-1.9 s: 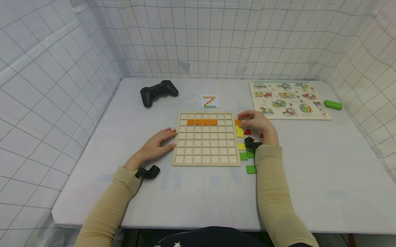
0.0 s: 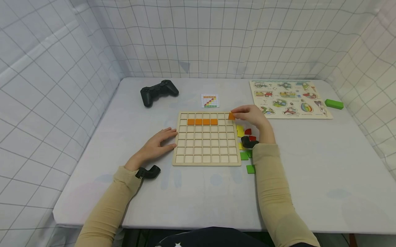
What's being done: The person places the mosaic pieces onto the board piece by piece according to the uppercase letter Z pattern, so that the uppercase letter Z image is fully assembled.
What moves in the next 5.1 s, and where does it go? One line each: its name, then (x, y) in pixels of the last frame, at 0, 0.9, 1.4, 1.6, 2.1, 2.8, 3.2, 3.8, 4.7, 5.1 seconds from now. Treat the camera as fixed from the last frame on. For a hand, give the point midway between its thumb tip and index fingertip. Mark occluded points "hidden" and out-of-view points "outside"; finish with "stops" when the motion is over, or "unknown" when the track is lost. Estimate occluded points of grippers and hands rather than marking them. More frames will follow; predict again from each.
orange square tile: (231, 117) (221, 121) stops
right hand: (227, 114) (217, 118) (226, 114) (229, 117) (233, 122) (234, 126) (233, 128) (233, 128) (235, 128) (234, 122)

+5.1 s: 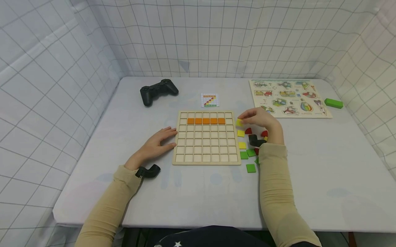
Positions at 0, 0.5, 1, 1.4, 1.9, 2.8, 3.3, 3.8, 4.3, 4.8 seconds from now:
yellow square tile: (239, 123) (231, 120) (225, 124) (223, 127) stops
right hand: (234, 121) (226, 118) (220, 121) (217, 123) (219, 122) (232, 121) (233, 125) (234, 127) (234, 130) (234, 132)

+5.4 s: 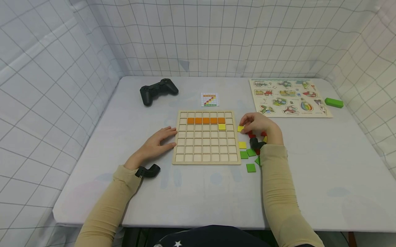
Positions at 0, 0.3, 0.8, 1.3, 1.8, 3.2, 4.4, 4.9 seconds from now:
yellow square tile: (241, 128) (241, 128) (239, 125) (226, 122) (216, 129) (214, 134) stops
right hand: (235, 129) (234, 128) (232, 124) (220, 121) (209, 126) (223, 116) (234, 139) (235, 143)

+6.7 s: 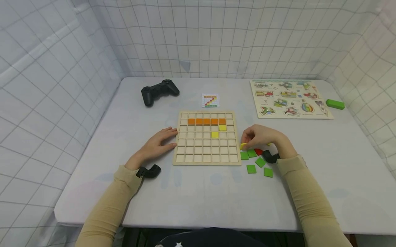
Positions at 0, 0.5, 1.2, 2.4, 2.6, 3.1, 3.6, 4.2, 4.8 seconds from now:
yellow square tile: (243, 145) (228, 137) (207, 142) stops
right hand: (237, 146) (221, 137) (202, 140) (235, 121) (243, 121) (254, 131) (259, 136) (260, 139) (262, 140)

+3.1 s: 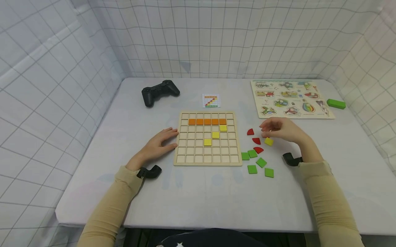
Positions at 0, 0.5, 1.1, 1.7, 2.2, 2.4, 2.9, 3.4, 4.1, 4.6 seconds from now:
yellow square tile: (269, 141) (269, 141) (268, 141) (269, 141) (268, 141) (265, 140) (254, 132) (224, 130) (203, 140) (199, 146)
right hand: (255, 131) (259, 136) (260, 139) (263, 140) (262, 141) (258, 141) (247, 133) (218, 128) (197, 138) (194, 144)

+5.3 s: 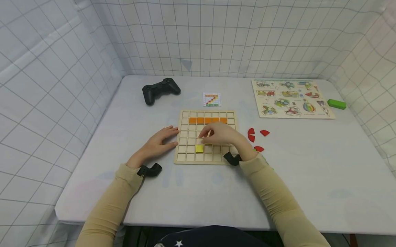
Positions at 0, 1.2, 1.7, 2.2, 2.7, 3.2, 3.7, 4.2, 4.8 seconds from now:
red quarter-circle tile: (265, 132) (265, 132) (265, 132) (265, 132) (264, 132) (263, 131) (241, 124) (224, 123) (216, 128)
right hand: (195, 140) (242, 120) (250, 123) (254, 129) (256, 132) (254, 132) (236, 125) (219, 122) (210, 126)

